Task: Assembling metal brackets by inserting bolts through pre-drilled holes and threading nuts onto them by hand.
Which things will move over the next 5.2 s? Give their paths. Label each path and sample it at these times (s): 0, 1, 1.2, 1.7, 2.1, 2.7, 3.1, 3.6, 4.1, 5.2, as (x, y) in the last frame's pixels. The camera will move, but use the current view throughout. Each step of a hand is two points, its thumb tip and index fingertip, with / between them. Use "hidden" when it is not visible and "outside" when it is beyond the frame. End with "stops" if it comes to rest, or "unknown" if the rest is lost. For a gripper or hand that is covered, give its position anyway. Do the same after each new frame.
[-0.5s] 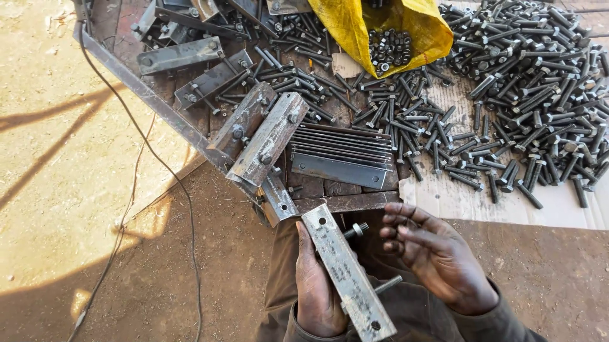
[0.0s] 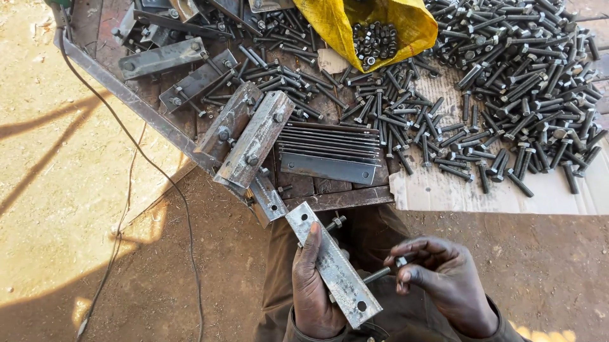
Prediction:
metal angle bracket with two bolts: (333, 265) (334, 268) (340, 271) (343, 270) (311, 269) (308, 264) (288, 284) (270, 289) (311, 268) (324, 265)
small steel hex nut: hidden hidden hidden hidden hidden hidden hidden (374, 52) (372, 263) (381, 265)
left hand: (314, 225)/(320, 239) (316, 226)/(322, 228) (322, 229)/(325, 222) (326, 229)/(328, 237) (292, 229)/(296, 239) (293, 231)/(295, 234) (272, 256)/(267, 245) (247, 264)/(250, 253) (292, 239)/(295, 233) (310, 229)/(313, 235)
right hand: (395, 270)/(392, 256) (392, 280)/(376, 261) (396, 271)/(418, 291) (399, 259)/(394, 279) (362, 238)/(367, 232) (400, 218)/(397, 215) (362, 68)/(369, 54) (371, 64)/(374, 63) (372, 275)/(371, 252) (395, 261)/(388, 274)

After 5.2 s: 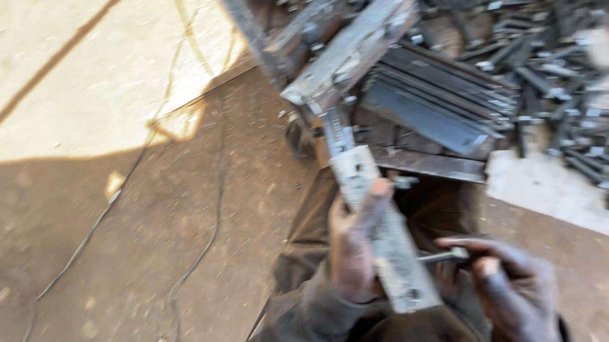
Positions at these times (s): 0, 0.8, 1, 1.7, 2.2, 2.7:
metal angle bracket with two bolts: (385, 231) (361, 237) (355, 234) (357, 234) (362, 236) outside
small steel hex nut: (459, 255) (446, 267) (436, 264) (429, 264) (429, 268) hidden
left hand: (383, 187)/(379, 193) (351, 188)/(361, 187) (345, 185)/(356, 185) (348, 189)/(357, 187) (352, 188)/(360, 188) (388, 20)/outside
right hand: (488, 260)/(458, 264) (488, 280)/(447, 261) (480, 283)/(439, 232) (463, 275)/(430, 256) (474, 269)/(434, 273) (472, 153)/(495, 136)

